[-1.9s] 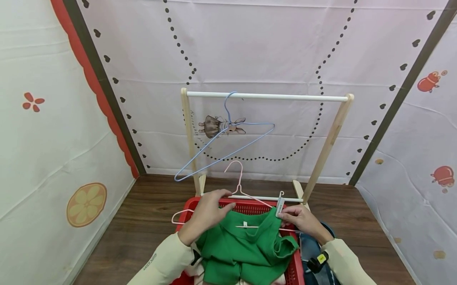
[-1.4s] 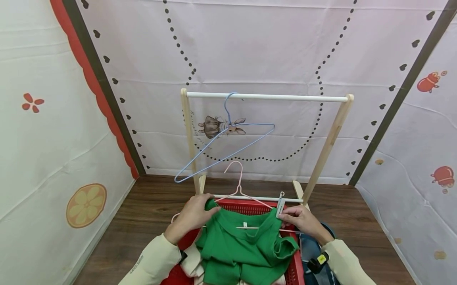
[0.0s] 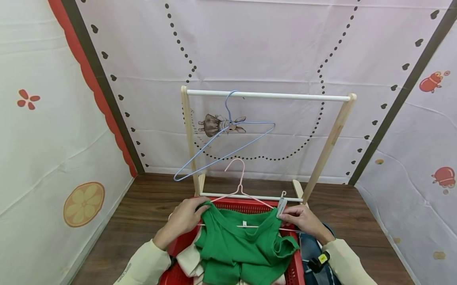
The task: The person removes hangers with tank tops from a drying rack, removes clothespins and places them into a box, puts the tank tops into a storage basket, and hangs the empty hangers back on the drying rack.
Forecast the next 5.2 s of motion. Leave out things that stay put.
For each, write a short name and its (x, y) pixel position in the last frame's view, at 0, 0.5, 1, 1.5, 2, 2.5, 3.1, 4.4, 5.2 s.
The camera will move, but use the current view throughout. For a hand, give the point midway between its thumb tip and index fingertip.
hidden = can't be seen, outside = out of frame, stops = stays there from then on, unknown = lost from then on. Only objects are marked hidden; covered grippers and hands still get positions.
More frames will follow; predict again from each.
gray clothespin: (282, 205) (280, 205) (277, 205) (279, 205) (280, 205) (280, 207) (280, 208) (284, 204) (291, 202)
right hand: (270, 216) (269, 215) (267, 211) (268, 204) (269, 205) (270, 207) (270, 209) (275, 203) (282, 202)

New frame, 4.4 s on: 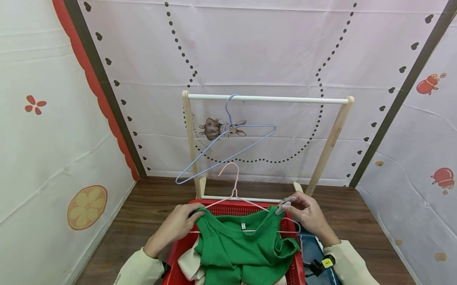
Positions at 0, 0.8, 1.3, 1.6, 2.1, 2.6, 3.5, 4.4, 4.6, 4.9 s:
gray clothespin: (284, 206) (292, 204) (300, 204) (305, 205) (312, 210) (317, 215) (320, 222) (318, 228) (317, 230) (315, 233)
right hand: (275, 205) (282, 204) (290, 205) (295, 206) (302, 210) (306, 214) (308, 222) (304, 228) (303, 230) (302, 234)

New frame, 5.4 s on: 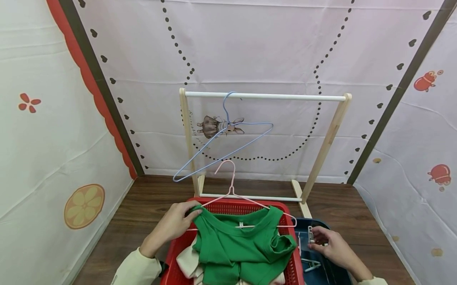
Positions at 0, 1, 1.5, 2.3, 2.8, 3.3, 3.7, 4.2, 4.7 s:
pink wire hanger: (233, 203) (233, 204) (233, 204) (236, 205) (236, 206) (239, 208) (245, 206) (251, 205) (258, 204)
gray clothespin: (311, 236) (302, 243) stops
left hand: (194, 211) (194, 212) (194, 212) (196, 213) (196, 214) (195, 217) (192, 218) (189, 219) (186, 218)
right hand: (298, 238) (292, 226) (276, 207) (253, 201) (244, 207) (247, 209) (254, 207) (261, 207) (267, 205)

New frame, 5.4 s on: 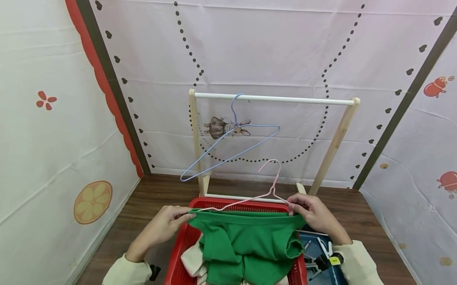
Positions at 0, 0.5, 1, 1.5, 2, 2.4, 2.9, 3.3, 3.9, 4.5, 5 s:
pink wire hanger: (270, 203) (279, 191) (278, 191) (280, 190) (285, 187) (291, 184) (295, 178) (297, 168) (301, 165) (300, 155) (309, 149)
left hand: (189, 216) (188, 219) (193, 223) (194, 229) (194, 232) (190, 228) (178, 217) (178, 220) (181, 222) (185, 214) (185, 207)
right hand: (279, 205) (286, 203) (284, 206) (284, 206) (283, 204) (282, 203) (282, 194) (282, 187) (282, 176) (286, 164) (296, 149)

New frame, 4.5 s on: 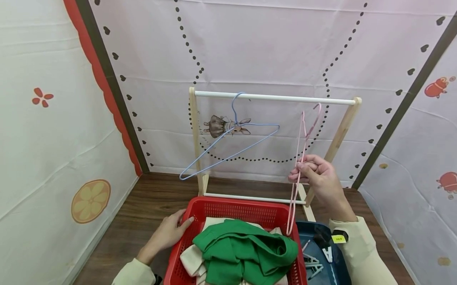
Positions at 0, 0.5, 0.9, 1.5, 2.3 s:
pink wire hanger: (301, 154) (310, 148) (314, 144) (313, 146) (311, 151)
right hand: (287, 164) (297, 149) (302, 141) (301, 142) (297, 147)

